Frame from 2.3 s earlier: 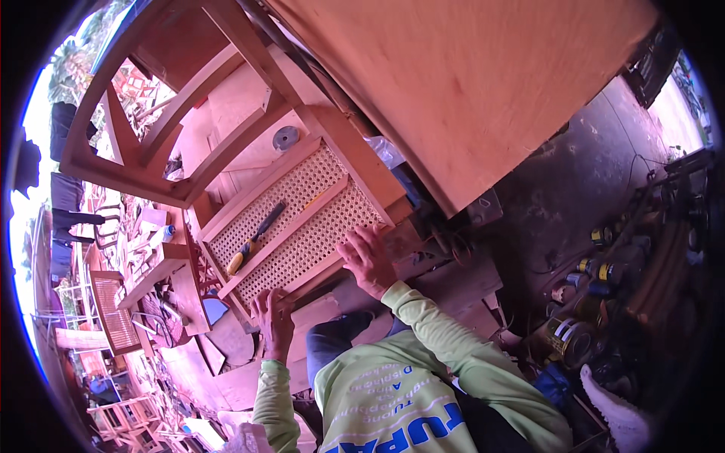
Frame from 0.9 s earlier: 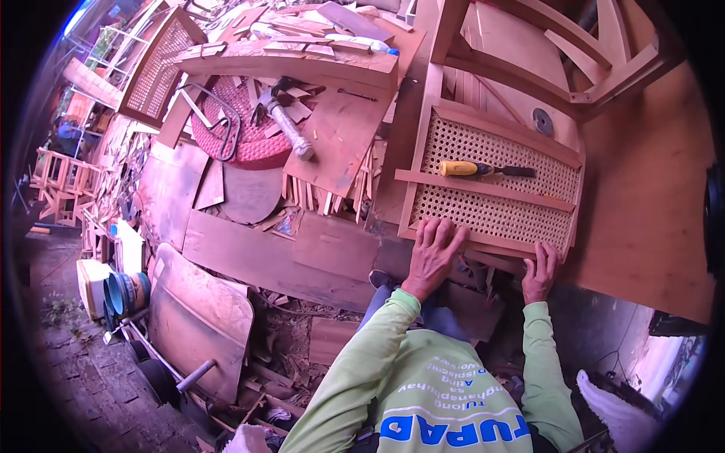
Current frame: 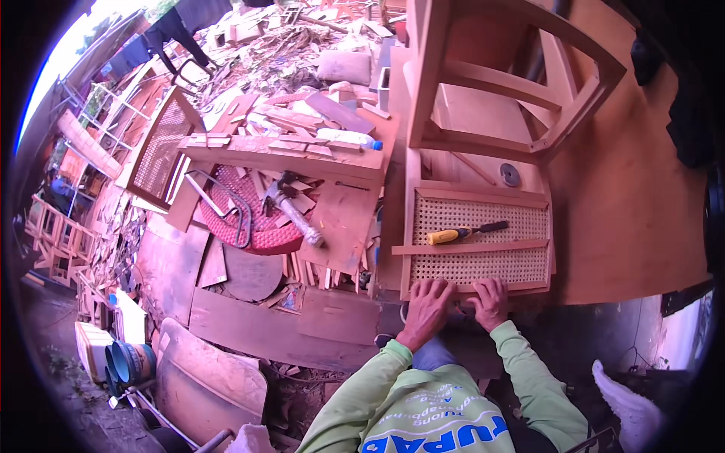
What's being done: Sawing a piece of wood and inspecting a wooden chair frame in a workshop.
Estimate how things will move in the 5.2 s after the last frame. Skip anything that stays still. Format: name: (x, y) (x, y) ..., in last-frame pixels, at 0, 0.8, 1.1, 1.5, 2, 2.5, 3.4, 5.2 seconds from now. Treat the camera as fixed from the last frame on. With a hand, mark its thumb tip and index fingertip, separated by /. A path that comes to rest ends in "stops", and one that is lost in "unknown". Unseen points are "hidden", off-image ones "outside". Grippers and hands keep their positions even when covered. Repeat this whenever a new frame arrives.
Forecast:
long thin mitered wooden strip: (473, 289) (480, 296) (488, 299) (479, 294) stops
small pale wood offcut: (282, 221) (293, 225) (297, 230) (395, 257) (417, 256) (417, 265) (415, 275) (415, 276)
left hand: (448, 304)/(453, 285) (288, 226)/(284, 220) (290, 232)/(293, 231) (385, 250)/(388, 250) (415, 248)/(416, 249) (414, 261)/(420, 258) (416, 267)/(426, 268) (413, 271)/(429, 272)
right hand: (471, 300)/(476, 285) (479, 308)/(484, 293) (482, 311)/(488, 296) (470, 304)/(476, 289) stops

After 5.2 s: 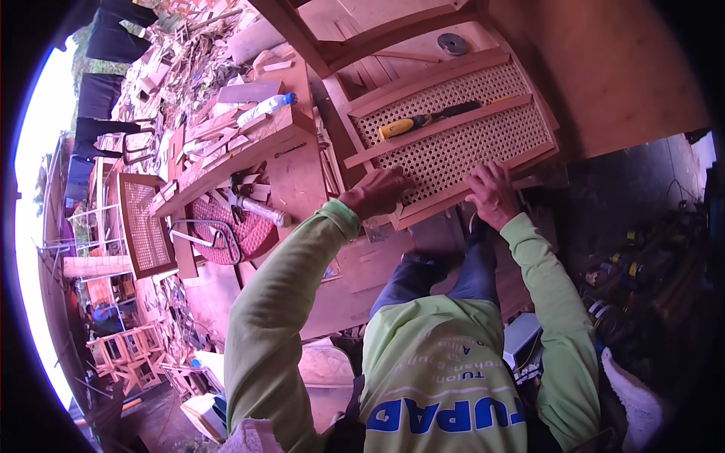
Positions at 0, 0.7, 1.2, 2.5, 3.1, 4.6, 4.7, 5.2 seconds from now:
long thin mitered wooden strip: (478, 185) (473, 182) (463, 181) (469, 181) (471, 183) (470, 181) (464, 184) (481, 177)
small pale wood offcut: (400, 200) hidden hidden (535, 133) (537, 135) (537, 99) (494, 129) (308, 236)
left hand: (396, 197)/(413, 189) (371, 210)/(387, 196) (469, 146)/(460, 134) (519, 130)/(536, 132) (519, 131)/(538, 135) (529, 120)/(535, 107) (493, 147)/(496, 129) (314, 248)/(303, 249)
right hand: (471, 198)/(469, 183) (450, 204)/(455, 187) (439, 208)/(438, 190) (438, 206)/(441, 189) (443, 203)/(443, 190) (445, 200)/(444, 188) (436, 201)/(438, 188) (479, 184)/(476, 174)

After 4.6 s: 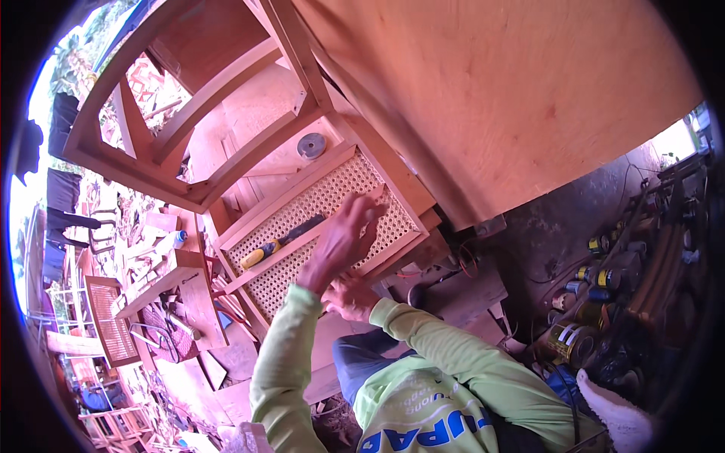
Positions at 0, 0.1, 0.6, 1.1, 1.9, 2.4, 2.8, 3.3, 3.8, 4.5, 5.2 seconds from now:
long thin mitered wooden strip: (351, 281) (346, 285) (356, 279) (354, 278) (346, 298) (324, 328) (333, 338) (332, 343) (335, 342) (344, 350) (347, 350)
small pale wood offcut: (379, 196) (330, 247) (215, 350) (199, 346) (177, 339) stops
left hand: (377, 220)/(378, 206) (333, 265)/(327, 250) (223, 357)/(216, 358) (193, 297)/(190, 296) (283, 360)/(271, 342) (287, 365)/(286, 349) (289, 380)/(289, 367) (298, 391)/(290, 373) (297, 382)/(293, 368) (283, 380)/(284, 370) (308, 386)/(313, 383)
right hand: (328, 304)/(324, 294) (320, 306)/(319, 295) (356, 285)/(349, 277) (336, 289)/(335, 282) (344, 301)/(339, 296) (343, 322)/(331, 319) (379, 292)/(383, 285) (364, 300)/(357, 297) (362, 315)/(356, 310) (334, 358)/(328, 356) (343, 342)/(345, 338)

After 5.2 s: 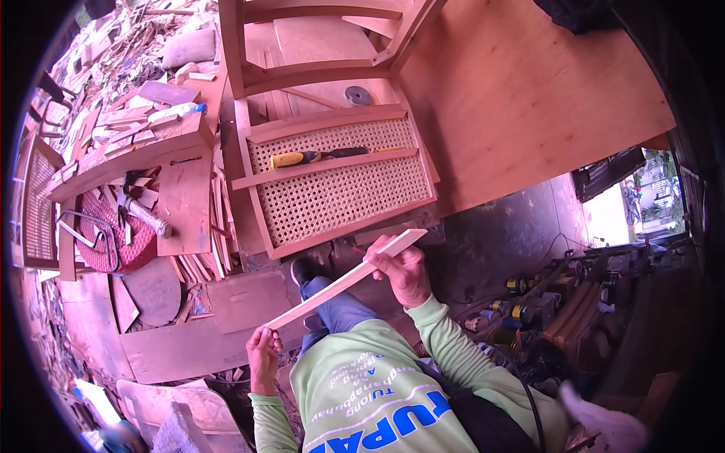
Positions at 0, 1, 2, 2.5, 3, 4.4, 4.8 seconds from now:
long thin mitered wooden strip: (343, 282) (332, 303) (325, 284) (341, 277) (353, 273) (312, 312) (309, 316)
left hand: (266, 330)/(272, 328) (255, 322)/(260, 316) (243, 324)/(235, 309) (254, 325)/(243, 305) (253, 316)/(261, 302) (256, 347)/(259, 338) (255, 351)/(258, 342)
right hand: (372, 257)/(372, 255) (371, 295)/(357, 278) (438, 226)/(422, 228) (449, 214)/(442, 217) (464, 205)/(459, 209) (344, 291)/(325, 278) (339, 296)/(320, 285)

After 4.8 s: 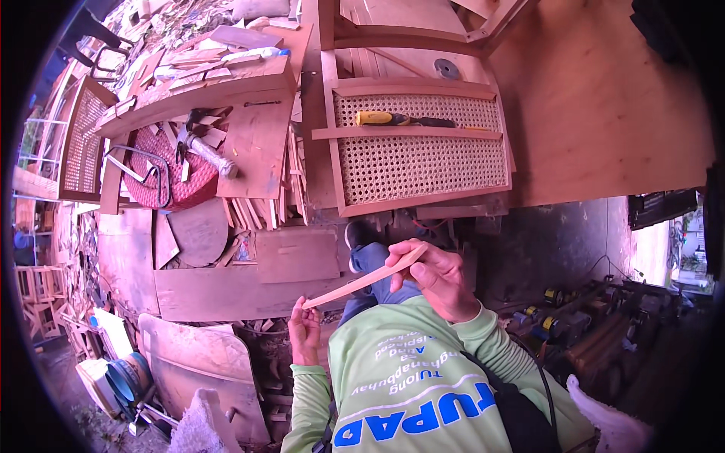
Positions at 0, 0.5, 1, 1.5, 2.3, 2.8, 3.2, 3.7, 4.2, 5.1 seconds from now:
long thin mitered wooden strip: (365, 281) (351, 269) (322, 207) (334, 166) (348, 149) (358, 163) (306, 136) (138, 96) (143, 110) (146, 106)
hacksaw with rebar frame: (141, 172) (141, 172) (141, 172) (141, 172) (141, 172) (141, 172) (141, 172) (139, 164) (126, 166) (99, 142)
left hand: (295, 306)/(301, 297) (244, 311)/(241, 296) (201, 262)/(200, 248) (215, 216)/(220, 204) (238, 185)/(234, 163) (249, 177)/(252, 165) (252, 146)/(257, 137) (191, 186)/(174, 179) (169, 188)/(144, 184) (112, 184)/(105, 176)
right hand: (414, 267)/(395, 251) (454, 229)/(429, 215) (440, 164)/(416, 152) (470, 125)/(453, 117) (474, 126)/(462, 117) (469, 145)/(453, 143) (318, 115)/(293, 88) (150, 72)/(131, 68) (145, 107)/(134, 108) (158, 106)/(142, 105)

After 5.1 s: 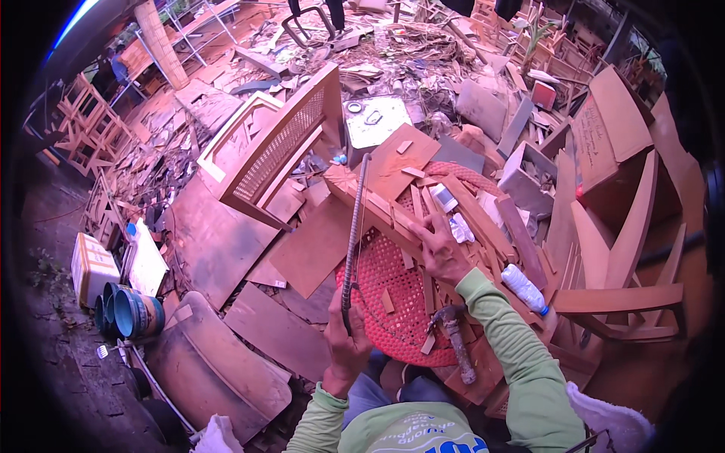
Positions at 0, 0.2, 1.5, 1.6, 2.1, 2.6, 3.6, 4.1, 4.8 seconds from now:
hacksaw with rebar frame: (355, 240) (342, 253) (367, 250) (367, 250) (371, 252) (375, 251) (377, 241) (380, 229) (383, 226)
left hand: (352, 310)/(343, 289) (344, 323)/(335, 304) (364, 326)/(358, 315) (365, 327)/(359, 315) (371, 328)/(364, 316) (377, 328)/(369, 314) (384, 322)/(376, 308) (392, 308)/(382, 293) (394, 301)/(386, 287)
right hand: (427, 246)/(412, 225) (436, 251)/(421, 230) (430, 253)/(417, 233) (429, 252)/(416, 232) (403, 237)/(398, 220) (410, 234)/(398, 216) stops

